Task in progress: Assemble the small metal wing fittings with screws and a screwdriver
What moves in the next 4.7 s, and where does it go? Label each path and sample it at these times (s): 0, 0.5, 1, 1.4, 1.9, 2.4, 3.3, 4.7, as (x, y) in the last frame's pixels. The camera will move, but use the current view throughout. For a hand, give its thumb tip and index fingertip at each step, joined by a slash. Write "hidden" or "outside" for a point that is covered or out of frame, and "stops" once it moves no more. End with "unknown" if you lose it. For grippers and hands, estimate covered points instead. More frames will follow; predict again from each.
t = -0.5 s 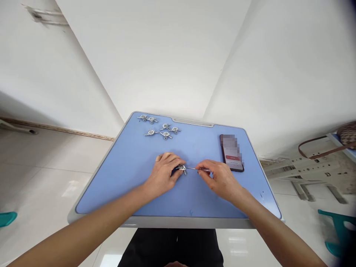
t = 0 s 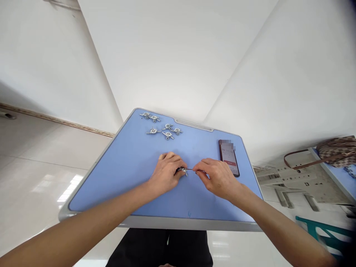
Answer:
thin metal screwdriver: (194, 170) (195, 170) (192, 167) (193, 167) (190, 167) (190, 169) (187, 169) (196, 165)
right hand: (200, 170)/(194, 172) (200, 170)/(195, 172) (200, 168)/(192, 167) (207, 170)/(198, 169) (200, 170)/(193, 171) (198, 171)/(195, 173) (188, 171)/(189, 170) (198, 169)/(197, 171)

